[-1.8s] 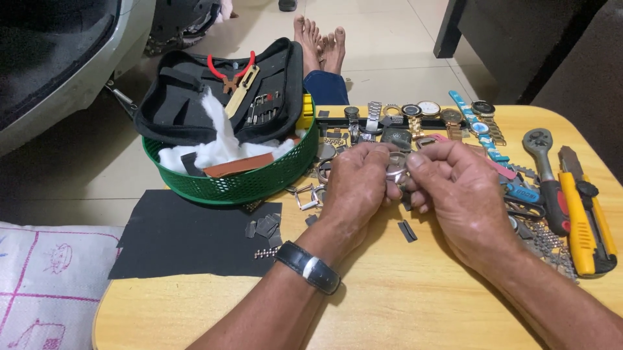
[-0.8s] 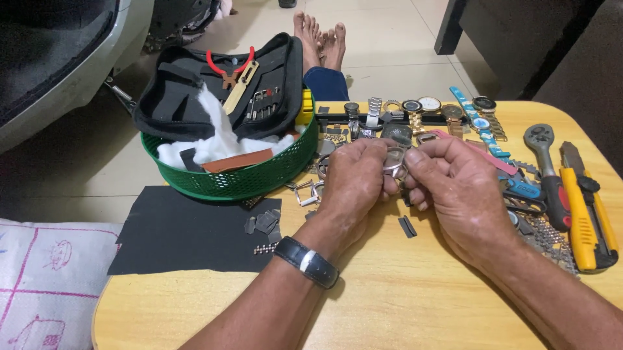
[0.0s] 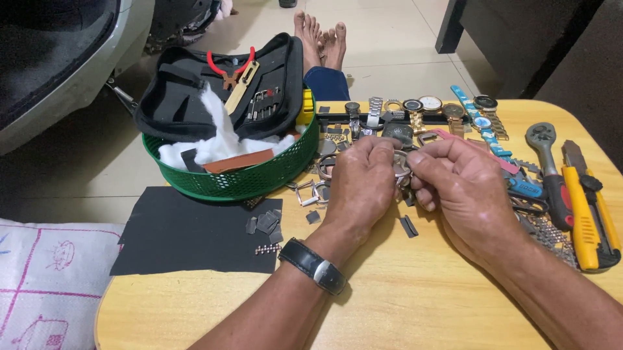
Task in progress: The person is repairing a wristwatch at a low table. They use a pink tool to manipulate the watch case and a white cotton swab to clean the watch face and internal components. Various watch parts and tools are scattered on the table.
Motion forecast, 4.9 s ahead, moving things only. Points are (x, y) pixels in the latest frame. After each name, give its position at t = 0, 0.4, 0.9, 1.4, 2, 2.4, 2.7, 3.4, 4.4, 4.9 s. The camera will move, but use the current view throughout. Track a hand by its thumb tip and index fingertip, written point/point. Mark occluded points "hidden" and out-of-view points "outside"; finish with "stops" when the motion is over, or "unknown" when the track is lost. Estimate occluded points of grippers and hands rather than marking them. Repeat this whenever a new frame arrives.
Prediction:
left hand: (387, 148)/(400, 144) (386, 147)/(401, 146) (384, 147)/(397, 143) (384, 149)/(396, 147) (382, 149)/(392, 144) (383, 147)/(393, 144) (383, 148)/(389, 143) (383, 145)/(387, 142) (385, 148)/(393, 144) (385, 149)/(399, 150)

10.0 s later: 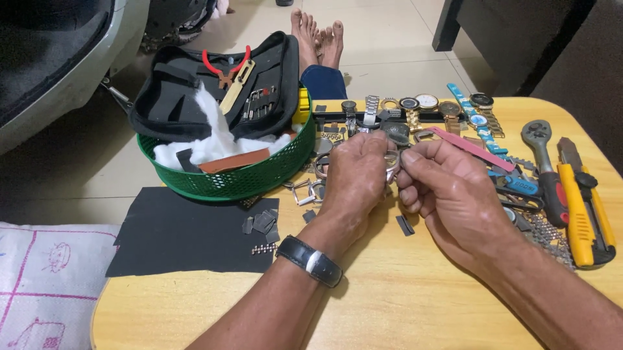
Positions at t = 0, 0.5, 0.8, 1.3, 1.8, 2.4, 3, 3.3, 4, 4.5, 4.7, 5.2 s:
left hand: (381, 138)/(396, 150) (384, 138)/(398, 152) (387, 138)/(400, 154) (389, 139)/(402, 153) (380, 139)/(395, 151) (396, 141)/(400, 139) (401, 142)/(389, 135) (393, 137)/(390, 151) (386, 133)/(394, 161) (387, 135)/(394, 160) stops
right hand: (410, 158)/(404, 158) (413, 156)/(408, 154) (414, 155)/(407, 155) (418, 153)/(410, 153) (409, 165)/(405, 162) (416, 156)/(408, 144) (419, 155)/(408, 143) (414, 158)/(406, 153) stops

